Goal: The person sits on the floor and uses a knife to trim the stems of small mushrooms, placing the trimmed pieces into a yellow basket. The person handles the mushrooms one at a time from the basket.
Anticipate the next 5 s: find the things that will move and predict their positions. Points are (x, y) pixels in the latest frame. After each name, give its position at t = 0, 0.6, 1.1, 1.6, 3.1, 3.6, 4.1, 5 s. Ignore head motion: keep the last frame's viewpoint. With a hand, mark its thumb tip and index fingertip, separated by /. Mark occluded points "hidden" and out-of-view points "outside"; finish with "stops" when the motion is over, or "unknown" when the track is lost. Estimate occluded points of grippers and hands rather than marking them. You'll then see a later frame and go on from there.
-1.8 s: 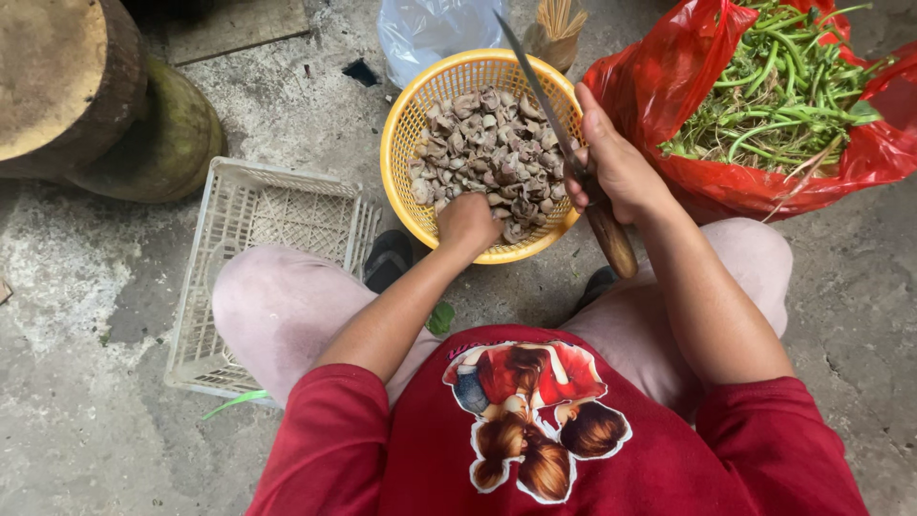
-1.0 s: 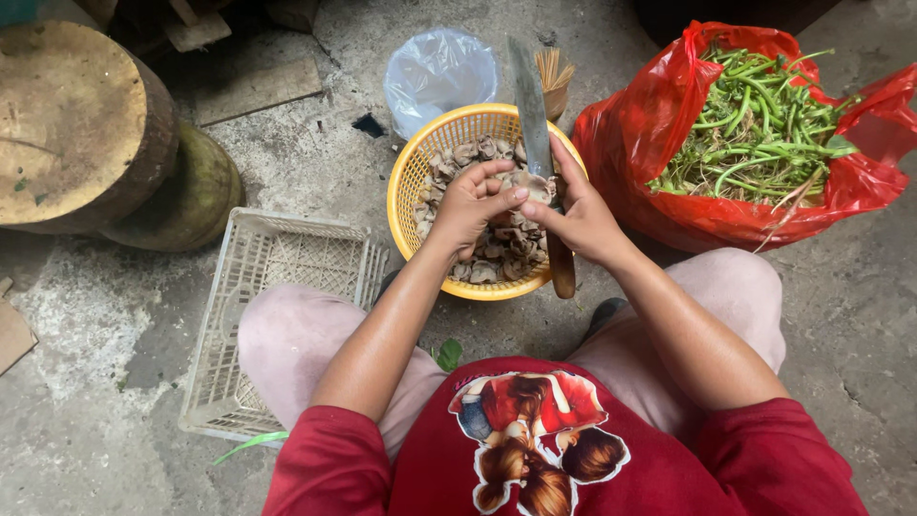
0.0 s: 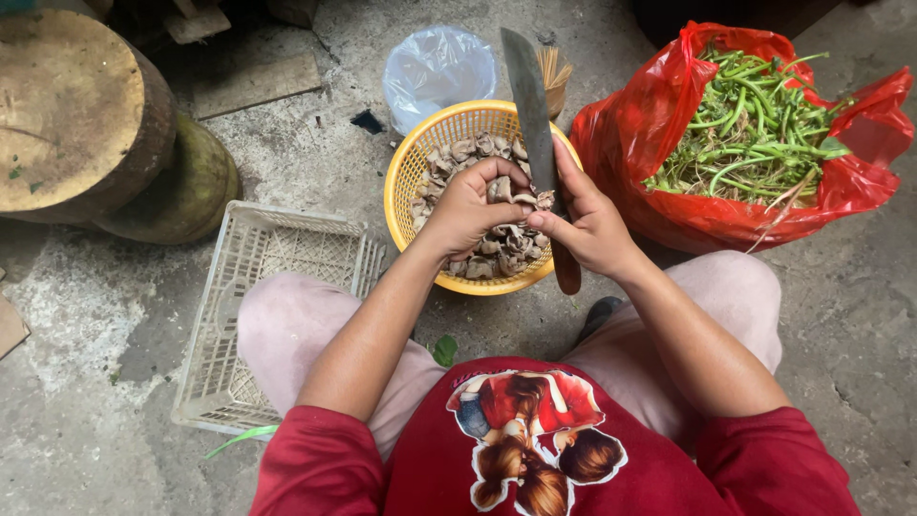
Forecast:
large knife with wooden handle: (543, 163) (533, 182) (495, 252) (533, 161) (535, 177) (539, 166) (536, 180) (530, 215)
small grey-brown mushroom: (513, 193) (517, 192) (428, 160) (499, 145) (511, 159) (533, 181) (530, 178) hidden
left hand: (526, 210)/(524, 185) (517, 190)/(515, 171) (421, 144)/(417, 127) (492, 158)/(479, 120) (496, 161)/(493, 147) (523, 185)/(529, 184) (518, 180)/(521, 175) (488, 237)/(473, 213)
right hand: (533, 218)/(554, 135) (530, 208)/(535, 158) (513, 236)/(495, 223) (524, 158)/(534, 109) (536, 188)/(542, 140) (535, 198)/(546, 136) (544, 182)/(532, 149) (542, 181)/(537, 165)

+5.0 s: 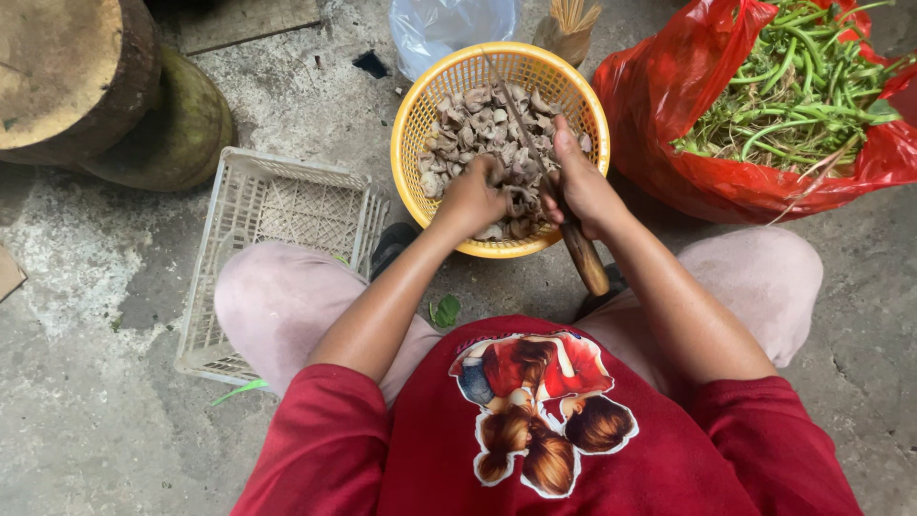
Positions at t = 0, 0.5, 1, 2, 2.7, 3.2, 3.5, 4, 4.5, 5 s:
large knife with wooden handle: (545, 172) (567, 158) (562, 163) (557, 130) (549, 130) (562, 127) (552, 144) (557, 134) (558, 120) (523, 180)
small grey-brown mushroom: hidden hidden (517, 155) (536, 148) (539, 152) (547, 146) (540, 140) (527, 142) (541, 151) hidden
left hand: (498, 194)/(482, 168) (493, 234)/(500, 207) (501, 166)/(524, 146) (530, 154)/(527, 129) (535, 157)/(540, 130) (536, 157)/(532, 136) (533, 150)/(529, 130) (519, 135)/(526, 117) (529, 147)/(537, 144) (475, 127)/(498, 131)
right hand: (561, 135)/(556, 118) (575, 131)/(587, 102) (559, 170)/(562, 116) (563, 171)/(572, 98) (566, 143)/(572, 98) (549, 155)/(577, 98) (550, 151)/(558, 106) (539, 169)/(575, 94) (535, 170)/(580, 90) (524, 171)/(531, 125)

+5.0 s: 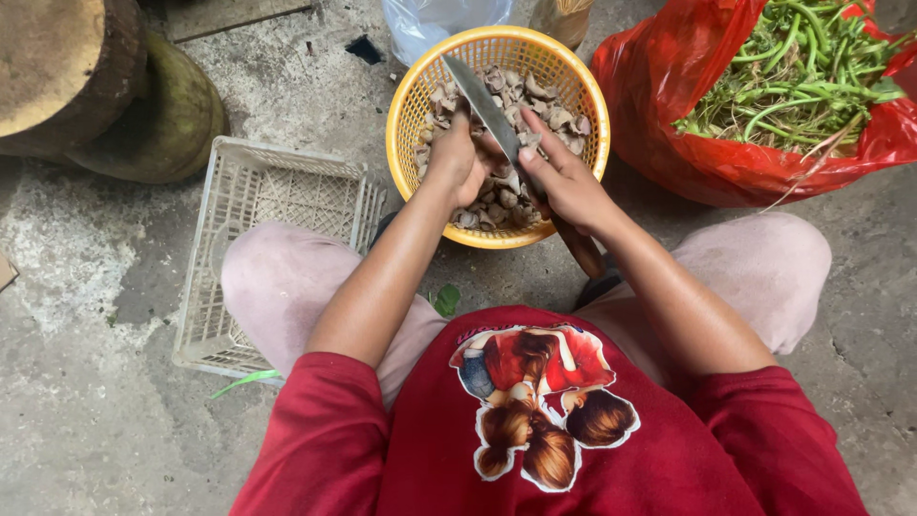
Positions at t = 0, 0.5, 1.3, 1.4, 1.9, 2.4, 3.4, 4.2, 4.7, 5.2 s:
large knife with wooden handle: (521, 163) (556, 141) (548, 111) (547, 109) (552, 117) (527, 163) (530, 136) (531, 126) (520, 138) (489, 217)
small grey-brown mushroom: hidden hidden hidden hidden hidden hidden (490, 166) (505, 148) (500, 151) (446, 108)
left hand: (472, 110)/(496, 114) (491, 207)/(490, 209) (512, 139)/(519, 125) (516, 140)/(523, 129) (531, 148)/(539, 132) (493, 136)/(486, 128) (486, 168)/(489, 158) (504, 163)/(507, 136) (508, 156)/(512, 139) (464, 106)/(466, 96)
right hand: (523, 154)/(529, 107) (561, 123)/(584, 77) (525, 167)/(556, 75) (529, 162)/(558, 73) (545, 147)/(556, 89) (530, 147)/(524, 118) (510, 202)/(536, 94) (518, 173)/(541, 91) (519, 169)/(529, 106) (488, 236)/(471, 179)

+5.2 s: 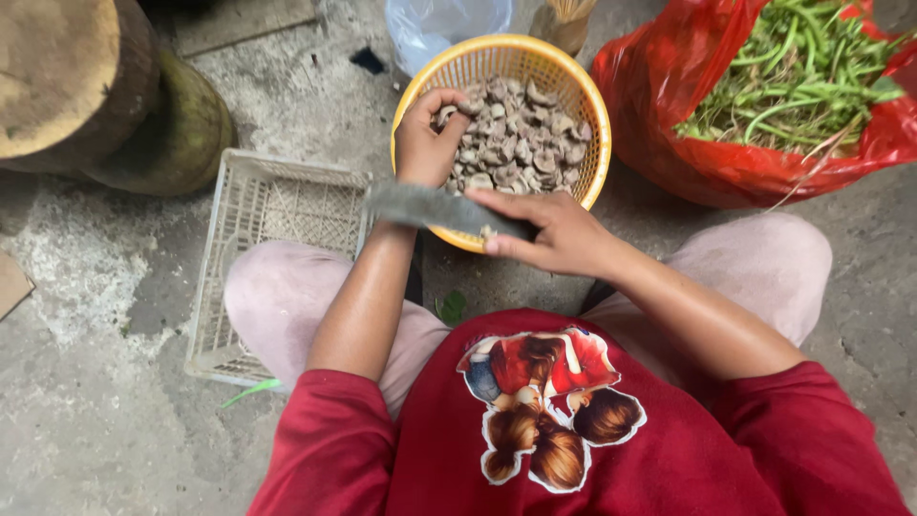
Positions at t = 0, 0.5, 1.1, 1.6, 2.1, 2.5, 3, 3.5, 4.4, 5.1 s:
large knife with wooden handle: (494, 222) (558, 79) (548, 120) (554, 130) (559, 90) (571, 84) (587, 88) (572, 111) (562, 86) (536, 156)
small grey-brown mushroom: (450, 116) (490, 99) (530, 143) (537, 126) (533, 112) (548, 123) (567, 135) (556, 121) (547, 133) hidden
left hand: (467, 114)/(469, 104) (496, 109)/(480, 75) (535, 155)/(502, 80) (540, 141)/(514, 73) (531, 119)/(530, 94) (541, 132)/(541, 104) (557, 141)/(560, 113) (547, 131)/(550, 105) (527, 133)/(534, 120) (466, 134)/(463, 129)
right hand: (494, 240)/(476, 185) (545, 53)/outside (544, 161)/(559, 99) (558, 131)/(554, 93) (540, 135)/(571, 51) (546, 155)/(592, 53) (559, 164)/(610, 59) (571, 135)/(583, 86) (535, 151)/(590, 59) (541, 128)/(565, 94)

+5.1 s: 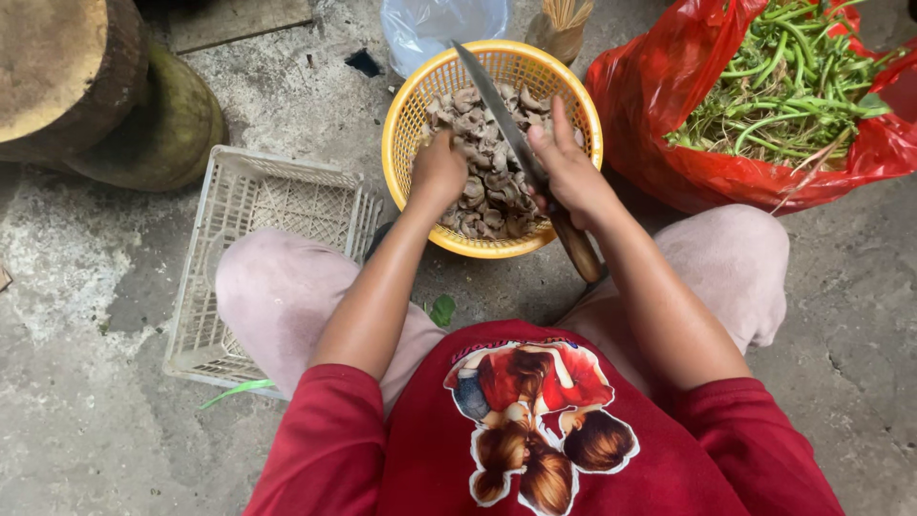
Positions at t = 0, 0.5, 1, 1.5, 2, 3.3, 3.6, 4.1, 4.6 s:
large knife with wooden handle: (527, 161) (551, 148) (548, 147) (538, 126) (538, 137) (528, 124) (520, 155) (555, 139) (558, 132)
small grey-brown mushroom: hidden hidden (487, 166) (519, 141) (526, 129) (532, 139) (524, 145) hidden hidden
left hand: (459, 137)/(456, 133) (477, 190)/(460, 189) (490, 175)/(489, 153) (511, 156)/(517, 130) (518, 145)/(518, 120) (508, 143)/(521, 131) (473, 119)/(462, 110) (470, 198)/(469, 198) (478, 118)/(493, 120)
right hand: (533, 132)/(557, 101) (552, 136)/(561, 100) (534, 153)/(558, 95) (518, 159)/(552, 87) (543, 127)/(535, 96) (520, 160)/(539, 97) (511, 161)/(521, 111) (559, 128)/(581, 86) (539, 159)/(573, 92)

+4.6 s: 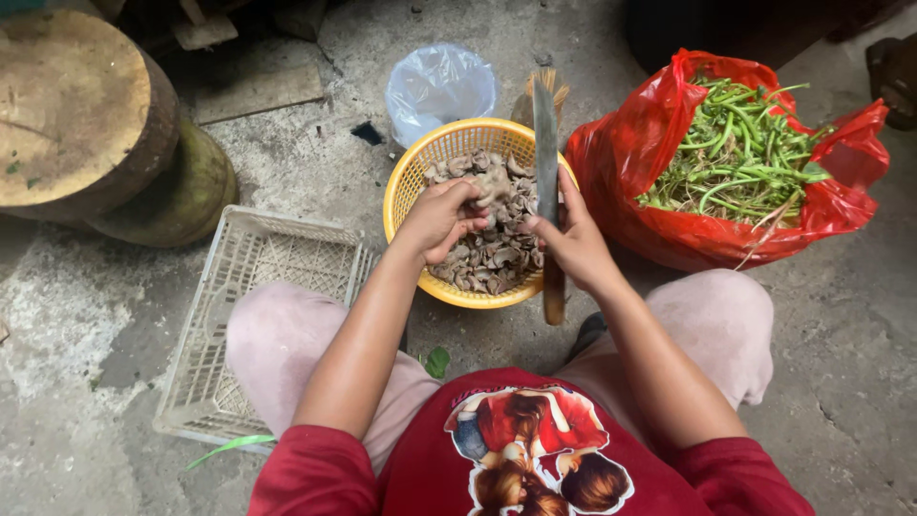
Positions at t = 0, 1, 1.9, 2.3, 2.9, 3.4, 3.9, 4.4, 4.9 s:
large knife with wooden handle: (547, 198) (544, 173) (521, 205) (524, 202) (537, 201) (529, 205) (529, 210) (553, 203) (561, 259)
small grey-brown mushroom: (489, 186) (527, 210) (473, 175) (513, 193) (529, 200) (526, 196) (487, 177) hidden hidden
left hand: (474, 186)/(488, 187) (509, 215)/(521, 183) (475, 173)/(462, 163) (496, 192)/(491, 175) (518, 206)/(510, 195) (514, 204)/(508, 196) (491, 174)/(487, 163) (461, 245)/(465, 244) (457, 253)/(455, 257)
right hand: (531, 222)/(559, 164) (518, 237)/(562, 152) (531, 204)/(520, 177) (526, 210)/(526, 170) (533, 209)/(537, 164) (531, 207)/(522, 173) (536, 193)/(511, 185) (569, 181)/(552, 163) (567, 219)/(560, 200)

